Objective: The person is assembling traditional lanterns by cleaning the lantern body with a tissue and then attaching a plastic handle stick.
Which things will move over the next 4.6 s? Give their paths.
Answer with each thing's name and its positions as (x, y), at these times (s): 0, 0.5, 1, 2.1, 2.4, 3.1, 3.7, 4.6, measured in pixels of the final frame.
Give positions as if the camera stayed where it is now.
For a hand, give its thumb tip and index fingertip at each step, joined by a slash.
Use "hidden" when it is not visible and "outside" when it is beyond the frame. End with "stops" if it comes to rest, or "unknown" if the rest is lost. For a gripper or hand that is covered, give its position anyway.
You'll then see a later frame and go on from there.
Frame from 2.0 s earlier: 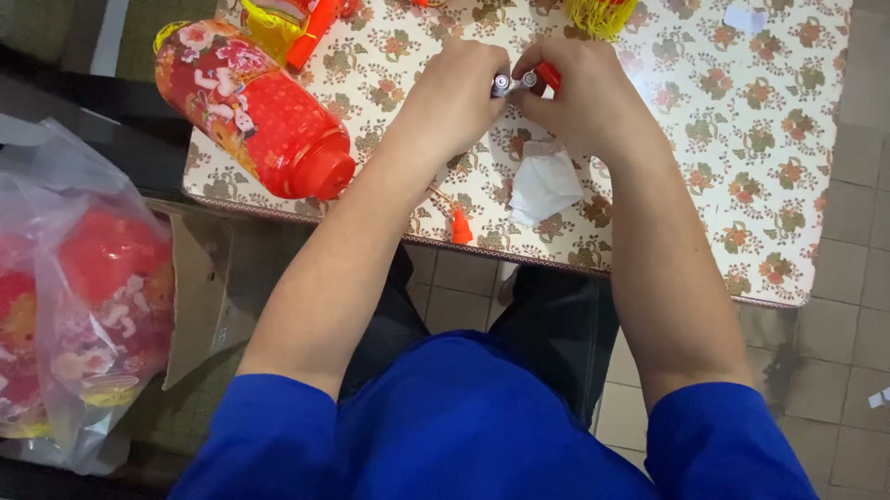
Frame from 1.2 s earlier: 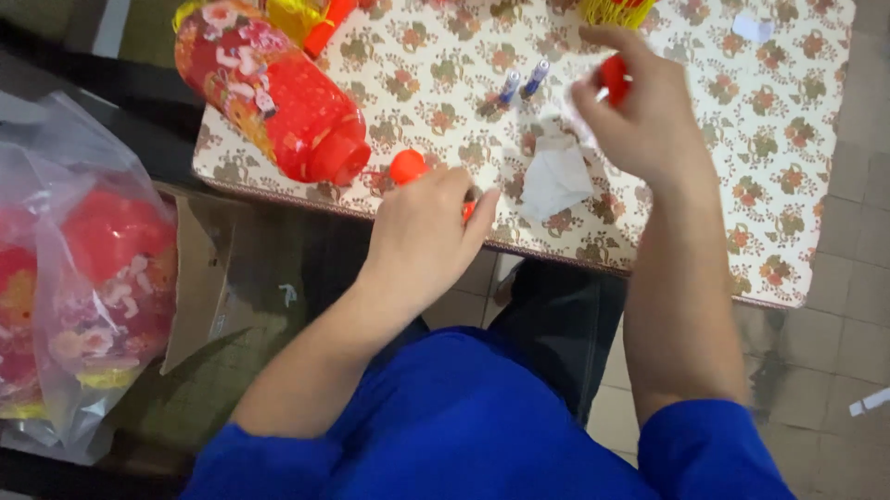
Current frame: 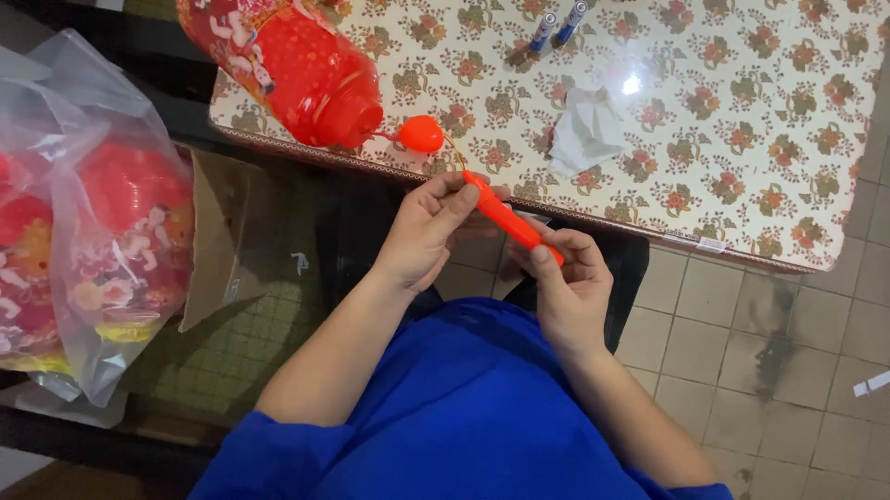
orange-red plastic handle stick: (510, 219) (502, 223) (502, 228) (495, 227) (493, 226) (491, 227) (490, 228) (485, 232)
small red plastic end cap: (553, 256) (538, 270) (533, 274) (526, 274) (523, 271) (520, 270) hidden hidden
right hand: (536, 247)/(546, 237) (510, 260)/(524, 230) (505, 260)/(525, 241) (498, 267)/(506, 262) (493, 269)/(504, 251) (498, 263)/(499, 250) (502, 264)/(487, 266) (491, 268)/(472, 254)

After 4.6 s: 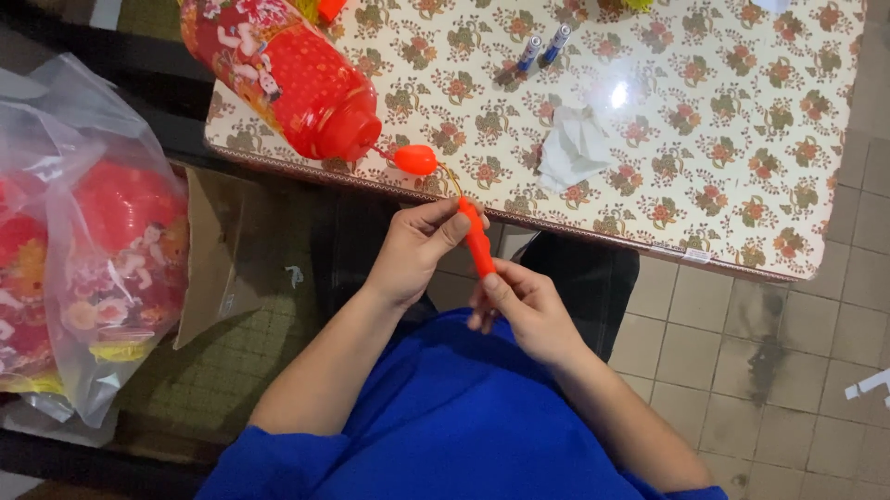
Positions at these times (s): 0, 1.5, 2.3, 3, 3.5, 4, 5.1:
orange-red plastic handle stick: (478, 244) (508, 194) (489, 195) (504, 203) (490, 185) (488, 186) (480, 246)
white tissue: (573, 149) (500, 200) (487, 235) (490, 210) (505, 247) (492, 252) (525, 193)
left hand: (473, 214)/(482, 204) (498, 167)/(506, 148) (470, 154)/(489, 145) (482, 167)/(497, 144) (465, 143)/(478, 134) (475, 140)/(477, 128) (482, 248)/(500, 235)
right hand: (485, 280)/(467, 267) (504, 185)/(501, 171) (508, 216)/(496, 205) (493, 190)/(498, 171) (517, 230)/(507, 220) (490, 249)/(492, 214) (545, 200)/(552, 164)

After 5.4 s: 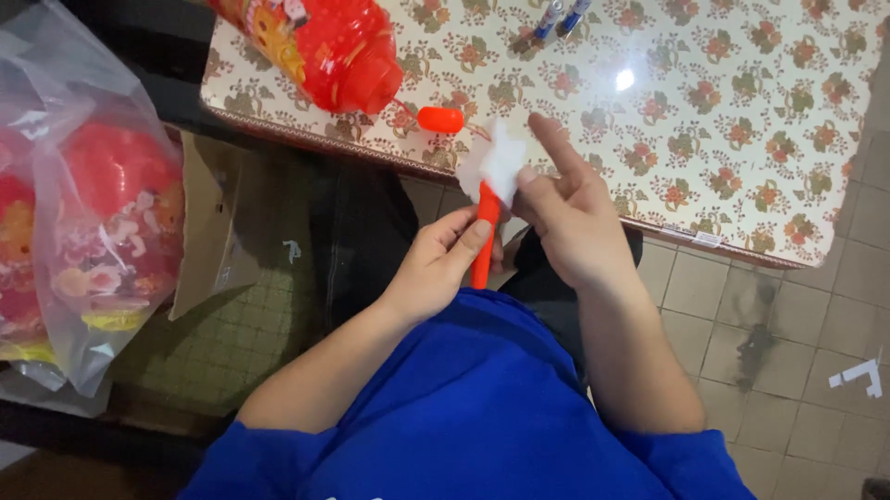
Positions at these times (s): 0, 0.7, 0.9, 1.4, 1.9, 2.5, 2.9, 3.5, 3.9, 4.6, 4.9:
orange-red plastic handle stick: (487, 222) (481, 235) (480, 234) (480, 218) (478, 213) (481, 222) (485, 222) (497, 198) (497, 192) (491, 173) (505, 168)
white tissue: (495, 161) (489, 168) (492, 169) (496, 165) (479, 172) (476, 171) (481, 165) (502, 148) (494, 174) (482, 173) (494, 168)
left hand: (489, 223)/(507, 222) (499, 242)/(495, 235) (503, 246)/(488, 231) (491, 246)/(487, 231) (465, 225)/(485, 252) (467, 239)/(485, 262) (472, 239)/(495, 255) (490, 247)/(498, 221) (502, 244)/(498, 213) (493, 240)/(486, 200) (499, 231)/(484, 201)
right hand: (528, 179)/(536, 129) (485, 168)/(466, 195) (488, 177)/(474, 191) (492, 180)/(470, 187) (523, 161)/(483, 202) (504, 157)/(476, 192) (511, 154)/(485, 184) (533, 147)/(502, 164) (513, 176)/(504, 207) (496, 176)/(488, 196) (514, 186)/(501, 200)

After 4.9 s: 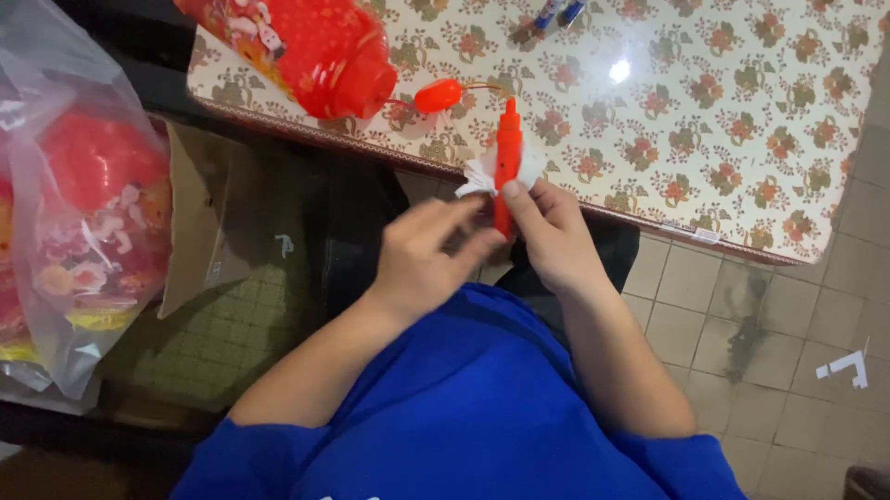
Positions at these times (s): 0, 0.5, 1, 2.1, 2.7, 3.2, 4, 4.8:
red printed lantern with yellow tassel: (295, 40) (295, 40) (295, 40) (316, 200) (302, 201) (250, 131) (316, 3) (307, 41)
orange-red plastic handle stick: (506, 167) (504, 192) (487, 164) (502, 149) (524, 140) (602, 130) (610, 170) (606, 171)
white tissue: (495, 167) (520, 183) (509, 213) (513, 235) (545, 170) (629, 158) (646, 174) (520, 97)
left hand: (500, 232)/(485, 201) (500, 148)/(507, 119) (475, 128)/(480, 104) (489, 109)/(499, 91) (510, 130)/(512, 97) (402, 126)/(427, 74) (281, 112)/(386, 57) (339, 84)/(348, 45)
right hand: (515, 185)/(501, 199) (513, 202)/(491, 209) (506, 243)/(485, 236) (518, 227)/(524, 208) (541, 167)/(546, 142) (628, 155)/(625, 135) (638, 175)/(627, 159) (550, 102)/(499, 74)

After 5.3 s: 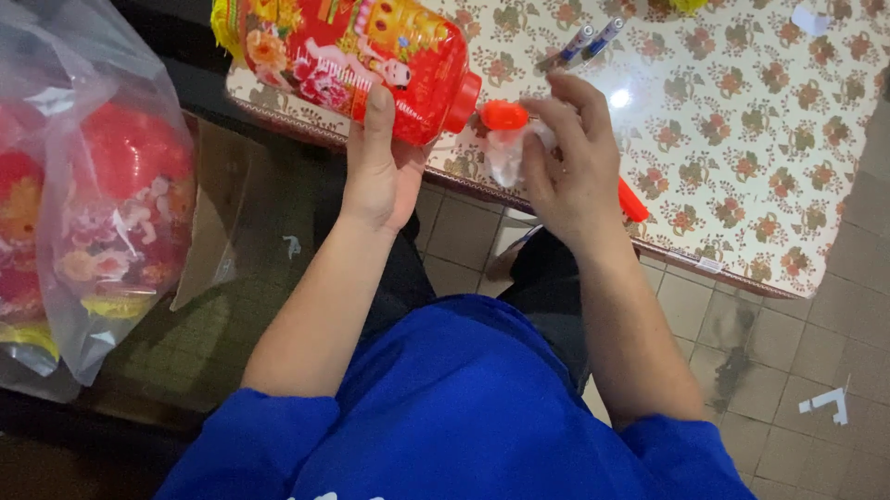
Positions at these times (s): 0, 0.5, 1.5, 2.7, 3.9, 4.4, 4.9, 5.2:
red printed lantern with yellow tassel: (350, 60) (351, 58) (356, 54) (387, 18) (387, 18) (387, 18) (387, 18) (392, 62)
white tissue: (513, 153) (523, 163) (530, 99) (511, 131) (496, 107) (490, 123) (538, 133) (577, 147)
left hand: (378, 101)/(387, 59) (379, 95)/(386, 62) (383, 98)/(390, 58) (494, 147)/(489, 113) (488, 146)/(483, 98) (481, 144)/(488, 108) (465, 140)/(481, 114) (368, 121)/(431, 79)
right hand: (538, 129)/(526, 104) (556, 168)/(533, 135) (537, 106)/(538, 66) (512, 154)/(511, 102) (494, 140)/(486, 98) (487, 152)/(487, 105) (564, 142)/(526, 114) (580, 145)/(565, 131)

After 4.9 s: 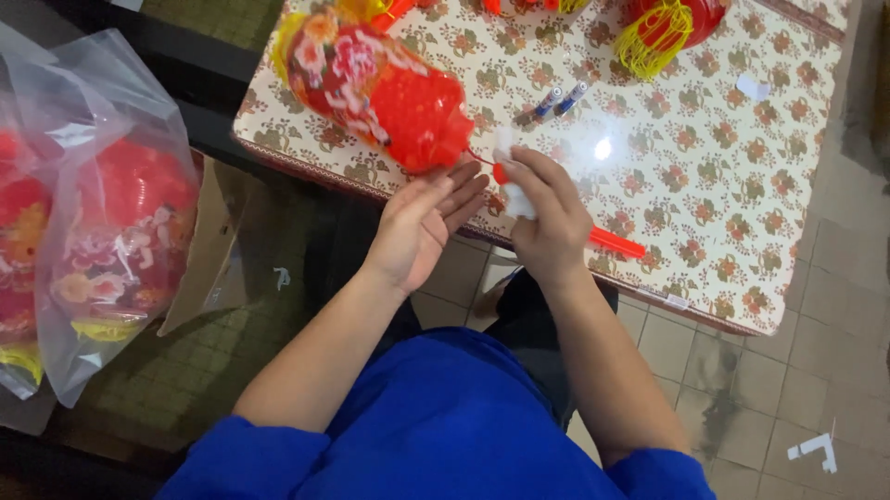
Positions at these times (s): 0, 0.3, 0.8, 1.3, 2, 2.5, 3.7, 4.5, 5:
red printed lantern with yellow tassel: (378, 94) (384, 118) (373, 144) (409, 162) (481, 212) (463, 204) (460, 249) (452, 288) (464, 253)
white tissue: (515, 178) (549, 191) (569, 169) (480, 180) (539, 154) (512, 173) (531, 250) (514, 228) (523, 220)
left hand: (450, 182)/(465, 160) (363, 163)/(421, 129) (449, 239)/(401, 152) (488, 250)/(455, 163) (521, 279)/(488, 194) (506, 285)/(466, 190) (461, 326)/(399, 220) (412, 354)/(435, 255) (437, 343)/(398, 220)
right hand: (537, 186)/(502, 161) (552, 189)/(537, 176) (584, 158)/(582, 150) (455, 244)/(466, 180) (548, 223)/(548, 154) (524, 231)/(496, 199) (528, 270)/(531, 243) (521, 258)/(499, 226) (439, 291)/(507, 210)

